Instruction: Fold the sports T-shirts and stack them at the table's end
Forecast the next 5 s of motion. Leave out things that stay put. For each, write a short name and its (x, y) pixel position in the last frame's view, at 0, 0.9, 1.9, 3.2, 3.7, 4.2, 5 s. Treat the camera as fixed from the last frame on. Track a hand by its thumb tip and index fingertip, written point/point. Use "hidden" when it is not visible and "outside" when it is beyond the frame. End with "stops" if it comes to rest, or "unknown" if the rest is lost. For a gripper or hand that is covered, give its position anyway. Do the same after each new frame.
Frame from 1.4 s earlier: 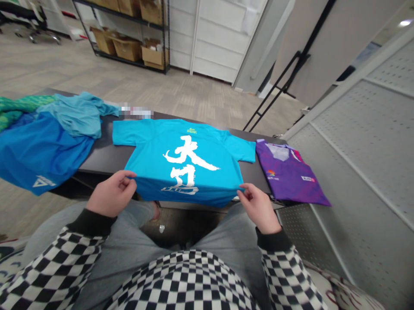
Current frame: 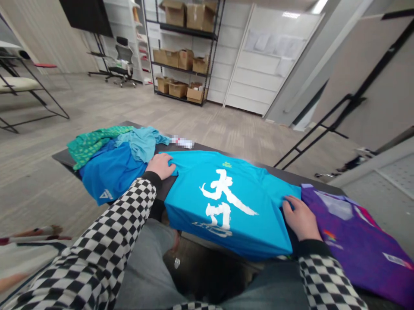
left hand: (173, 164)/(173, 159) (172, 165)/(170, 160) (211, 201)/(217, 194) (215, 215)/(215, 218) stops
right hand: (285, 201)/(282, 198) (288, 205)/(284, 198) (288, 193)/(285, 186) (236, 160)/(237, 161) (237, 160)/(239, 161) (236, 159)/(237, 159) (224, 143)/(219, 145)

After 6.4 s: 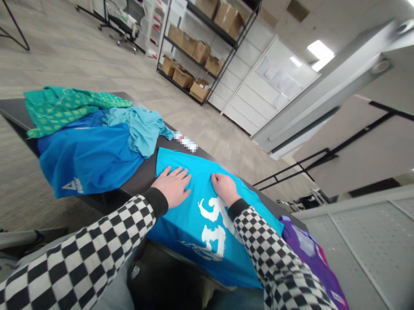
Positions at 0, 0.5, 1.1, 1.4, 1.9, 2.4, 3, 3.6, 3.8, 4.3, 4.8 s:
left hand: (189, 188)/(192, 177) (187, 188)/(190, 176) (189, 190)/(187, 172) (189, 189)/(185, 171) (202, 208)/(204, 194) (209, 245)/(207, 245) (207, 241)/(204, 238) (210, 242)/(206, 237) (208, 241)/(206, 236) (208, 242)/(206, 236) (211, 245)/(206, 237)
right hand: (213, 173)/(214, 183) (212, 175)/(214, 184) (210, 171)/(212, 180) (207, 172)/(211, 182) (222, 188)/(222, 202) (221, 293)/(219, 309) outside outside outside (281, 247)/(273, 244) (268, 252)/(264, 241)

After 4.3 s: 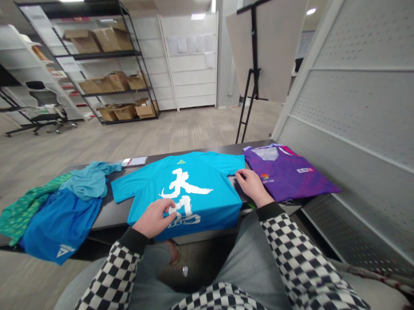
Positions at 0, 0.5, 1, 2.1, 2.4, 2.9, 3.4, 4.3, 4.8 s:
left hand: (174, 211)/(174, 209) (177, 211)/(175, 209) (156, 181)/(157, 178) (184, 170)/(181, 161) (187, 170)/(184, 162) (193, 167)/(192, 161) (202, 169)/(200, 161) (208, 168)/(206, 160) (200, 162)/(194, 156)
right hand: (238, 173)/(235, 174) (233, 183)/(228, 178) (231, 180)/(228, 178) (231, 179)/(228, 180) (231, 179)/(229, 181) (231, 179)/(229, 182) (232, 178)/(231, 184) stops

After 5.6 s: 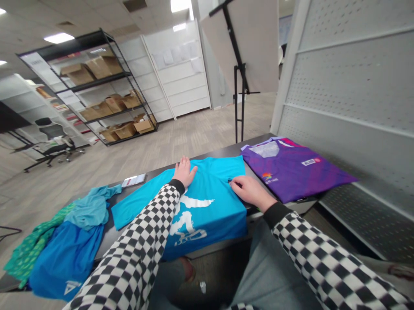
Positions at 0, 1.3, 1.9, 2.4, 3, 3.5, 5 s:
turquoise T-shirt with white calligraphy: (186, 201) (188, 200) (186, 204) (186, 203) (190, 201) (188, 206) (174, 213)
left hand: (196, 168)/(189, 159) (252, 239)/(254, 252) (250, 231)/(251, 242) (252, 232)/(251, 240) (252, 244)/(253, 249) (247, 257)/(245, 255) (216, 230)/(221, 222)
right hand: (231, 183)/(234, 191) (236, 157)/(236, 154) (237, 159)/(239, 159) (229, 158)/(232, 156) unknown

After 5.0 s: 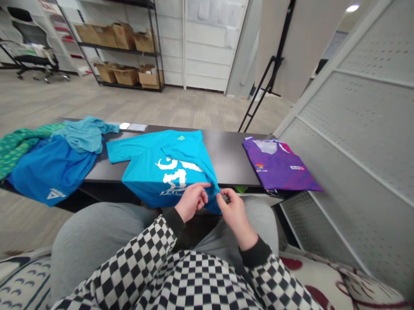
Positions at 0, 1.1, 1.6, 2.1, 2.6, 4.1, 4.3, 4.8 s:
left hand: (205, 189)/(210, 186) (201, 184)/(196, 193) (198, 186)/(194, 194) (192, 192)/(187, 197) (169, 145)/(161, 148) (210, 145)/(207, 137) (210, 145)/(208, 137) (183, 150)/(185, 147)
right hand: (218, 194)/(219, 196) (210, 167)/(204, 163) (205, 169)/(204, 160) (204, 169)/(204, 159) stops

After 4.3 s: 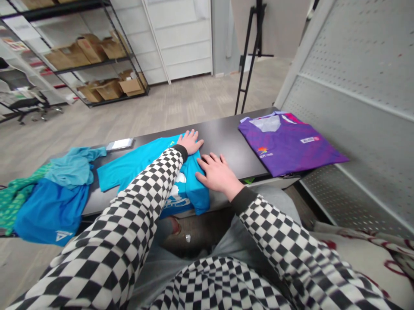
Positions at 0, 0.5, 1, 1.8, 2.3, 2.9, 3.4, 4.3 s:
left hand: (203, 141)/(199, 132) (170, 158)/(174, 154) (167, 173)/(167, 154) (169, 171)/(169, 158) (189, 162)/(190, 150) (192, 176)/(191, 159) (194, 152)/(193, 146) (205, 141)/(200, 132)

